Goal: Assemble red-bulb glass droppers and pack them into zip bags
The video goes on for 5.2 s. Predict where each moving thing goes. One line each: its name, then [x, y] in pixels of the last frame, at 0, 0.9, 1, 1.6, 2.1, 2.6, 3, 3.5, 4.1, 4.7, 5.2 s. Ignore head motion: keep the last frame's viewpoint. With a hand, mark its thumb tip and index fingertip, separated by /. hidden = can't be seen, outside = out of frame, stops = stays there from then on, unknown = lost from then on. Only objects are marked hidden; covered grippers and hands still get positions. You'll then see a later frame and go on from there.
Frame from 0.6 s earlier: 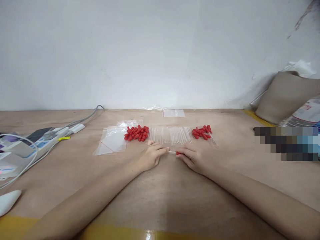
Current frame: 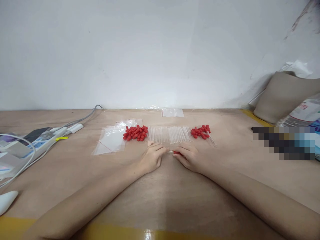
red rubber bulb: [176, 153] [211, 120] [208, 122] [207, 125] hidden hidden hidden hidden hidden hidden hidden
clear glass dropper tube: [169, 152] [211, 132] [211, 134] [211, 136] hidden hidden hidden hidden hidden hidden hidden
red rubber bulb: hidden hidden hidden hidden [201, 128] [197, 122] [182, 150] [184, 146] [184, 147] [182, 150] [182, 154]
clear glass dropper tube: hidden hidden hidden hidden hidden hidden hidden [169, 136] [173, 147] [172, 150] [173, 153]
left hand: [160, 153]/[170, 152] [166, 151]/[168, 147] [166, 151]/[168, 149] [166, 152]/[168, 151] [166, 152]/[168, 151] [164, 144]/[162, 145] [173, 133]/[166, 132] [169, 129]/[166, 130] [168, 149]/[172, 147] [168, 151]/[174, 152] [169, 154]/[174, 156]
right hand: [175, 154]/[172, 153] [206, 117]/[207, 117] [205, 120]/[206, 120] [206, 124]/[206, 125] [203, 126]/[202, 128] [202, 123]/[200, 119] [183, 152]/[180, 151] [184, 148]/[181, 146] [184, 149]/[182, 148] [181, 153]/[178, 152] [182, 156]/[179, 157]

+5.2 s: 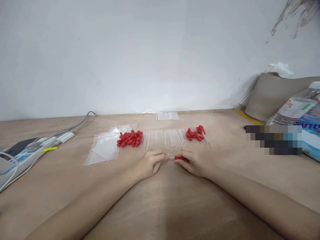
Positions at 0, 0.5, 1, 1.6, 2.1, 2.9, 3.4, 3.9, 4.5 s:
red rubber bulb: [178, 158] [177, 159] [198, 127] [205, 129] hidden hidden hidden hidden hidden
clear glass dropper tube: [170, 157] [170, 159] [182, 136] [208, 139] hidden hidden hidden hidden hidden
red rubber bulb: hidden hidden hidden hidden hidden [193, 130] [194, 131] [195, 127] [177, 152]
clear glass dropper tube: hidden hidden hidden hidden hidden hidden hidden [164, 132] [167, 150]
left hand: [165, 159]/[170, 161] [167, 161]/[171, 162] [162, 152]/[164, 144] [167, 157]/[170, 157] [168, 157]/[169, 158] [163, 146]/[163, 147] [167, 136]/[163, 136] [163, 134]/[161, 134] [161, 152]/[166, 151]
right hand: [178, 161]/[176, 161] [175, 162]/[169, 160] [195, 127]/[193, 126] [203, 127]/[203, 129] [199, 126]/[199, 127] [193, 129]/[193, 134] [194, 130]/[195, 134] [194, 127]/[195, 129] [177, 154]/[174, 153]

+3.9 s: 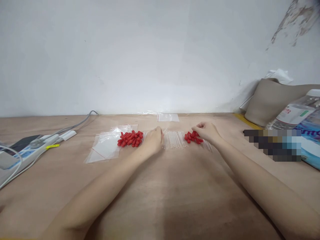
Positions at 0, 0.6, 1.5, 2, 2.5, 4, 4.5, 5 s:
red rubber bulb: [194, 130] [176, 153] [176, 157] [174, 157] [177, 150] hidden hidden hidden
clear glass dropper tube: [164, 134] [166, 152] [168, 156] [167, 157] [166, 153] hidden hidden hidden
red rubber bulb: hidden hidden hidden hidden hidden [192, 133] [188, 133] [183, 146]
left hand: [163, 135]/[161, 136] [161, 154]/[166, 152] [160, 157]/[169, 155] [161, 159]/[170, 156] [164, 157]/[170, 152] [164, 157]/[167, 153] [164, 138]/[163, 138] [169, 136]/[163, 135]
right hand: [194, 130]/[194, 132] [176, 155]/[173, 155] [176, 159]/[174, 160] [173, 159]/[171, 159] [173, 153]/[171, 150] [190, 131]/[191, 132] [189, 130]/[188, 131] [182, 148]/[182, 144]

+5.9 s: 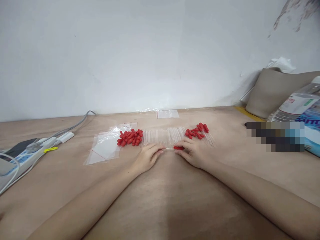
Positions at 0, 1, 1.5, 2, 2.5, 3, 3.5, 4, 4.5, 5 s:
red rubber bulb: [178, 148] [175, 152] [174, 152] [198, 116] [206, 124] hidden hidden hidden hidden hidden
clear glass dropper tube: [167, 149] [167, 152] [167, 153] [188, 125] [210, 135] hidden hidden hidden hidden hidden
red rubber bulb: hidden hidden hidden hidden hidden [197, 128] [193, 123] [186, 128] [178, 150] [178, 151]
clear glass dropper tube: hidden hidden hidden hidden hidden hidden hidden [166, 130] [165, 148] [169, 151]
left hand: [162, 151]/[166, 149] [163, 154]/[168, 152] [165, 155]/[170, 153] [161, 149]/[162, 139] [164, 152]/[167, 149] [163, 152]/[165, 150] [170, 133]/[165, 134] [164, 133]/[162, 135] [159, 151]/[164, 148] [160, 154]/[168, 150]
right hand: [178, 150]/[175, 149] [175, 153]/[170, 153] [173, 154]/[168, 153] [197, 116]/[195, 110] [204, 123]/[204, 121] [195, 127]/[195, 128] [195, 123]/[195, 125] [188, 131]/[183, 127] [178, 152]/[178, 150] [177, 154]/[172, 152]

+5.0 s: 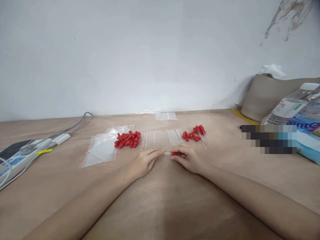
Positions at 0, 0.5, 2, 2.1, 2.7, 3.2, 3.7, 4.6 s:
red rubber bulb: [174, 153] [174, 156] [196, 119] [208, 112] [199, 126] hidden hidden hidden
clear glass dropper tube: [166, 153] [166, 156] [184, 125] [196, 120] [204, 136] hidden hidden hidden
left hand: [158, 157]/[165, 152] [155, 158]/[167, 154] [157, 155]/[159, 143] [159, 157]/[161, 147] [160, 157]/[164, 152] [164, 141]/[161, 141] [169, 135]/[164, 136] [174, 135]/[168, 134]
right hand: [173, 156]/[169, 154] [174, 159]/[169, 158] [194, 115]/[193, 116] [204, 106]/[206, 107] [196, 125]/[198, 126] [192, 134]/[198, 139] [192, 135]/[197, 140] [192, 132]/[196, 137]

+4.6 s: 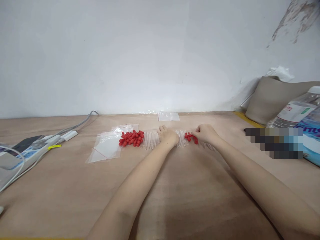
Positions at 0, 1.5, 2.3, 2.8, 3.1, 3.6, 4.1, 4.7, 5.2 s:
red rubber bulb: [194, 135] [175, 154] [176, 157] [177, 151] [190, 133] [202, 128] hidden hidden hidden
clear glass dropper tube: hidden [166, 154] [168, 157] [168, 154] [176, 140] [206, 139] hidden hidden hidden
left hand: [176, 135]/[171, 135] [160, 156]/[167, 154] [161, 159]/[170, 157] [166, 159]/[172, 153] [163, 155]/[166, 142] [164, 156]/[168, 147] [165, 155]/[168, 150] [180, 135]/[174, 132] [177, 134]/[171, 133]
right hand: [195, 133]/[198, 138] [174, 157]/[172, 157] [174, 160]/[171, 159] [173, 155]/[171, 152] [188, 132]/[187, 131] [199, 126]/[203, 125] [183, 134]/[190, 138] [190, 137]/[193, 142] [190, 142]/[192, 146]

